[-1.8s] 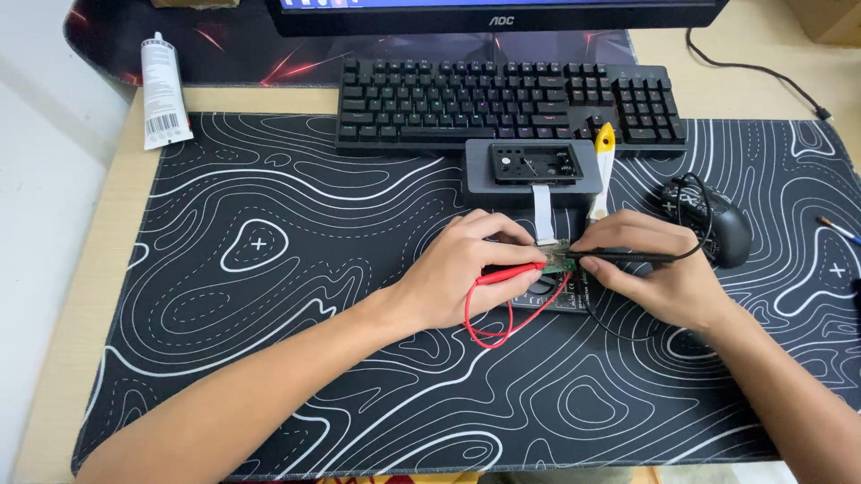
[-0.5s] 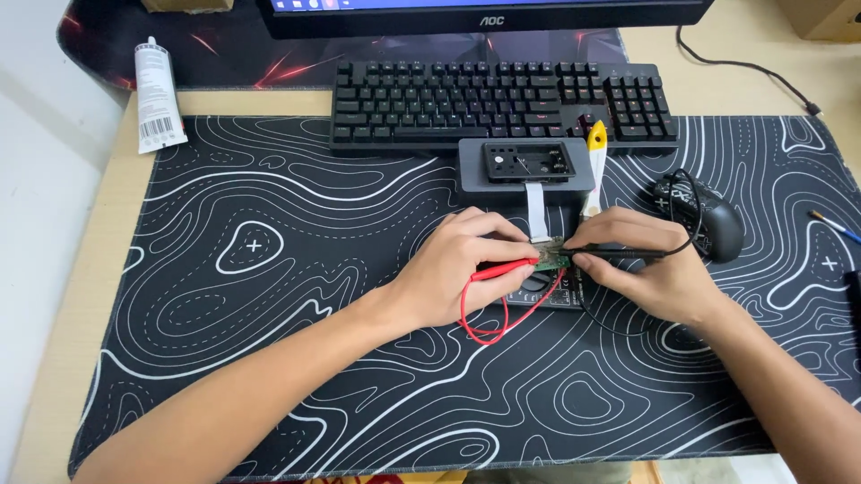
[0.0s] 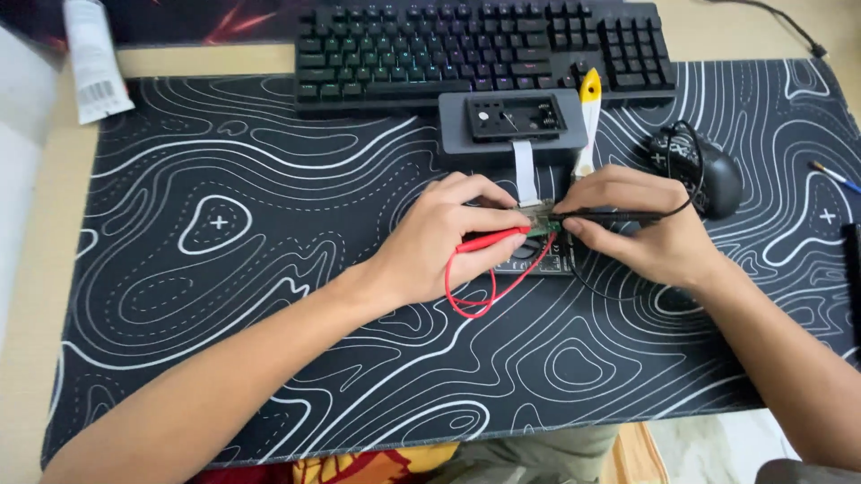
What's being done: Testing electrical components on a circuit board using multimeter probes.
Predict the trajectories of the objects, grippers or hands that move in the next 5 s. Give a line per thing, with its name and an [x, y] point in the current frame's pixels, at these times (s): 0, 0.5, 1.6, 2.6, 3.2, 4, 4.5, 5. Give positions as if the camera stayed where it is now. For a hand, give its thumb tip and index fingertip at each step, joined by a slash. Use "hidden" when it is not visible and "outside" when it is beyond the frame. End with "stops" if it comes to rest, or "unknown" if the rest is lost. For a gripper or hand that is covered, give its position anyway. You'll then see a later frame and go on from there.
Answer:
left hand: [521, 241]/[533, 227] [518, 237]/[530, 225] [517, 237]/[530, 223] [517, 236]/[530, 223] [513, 236]/[526, 222] [515, 237]/[515, 229] stops

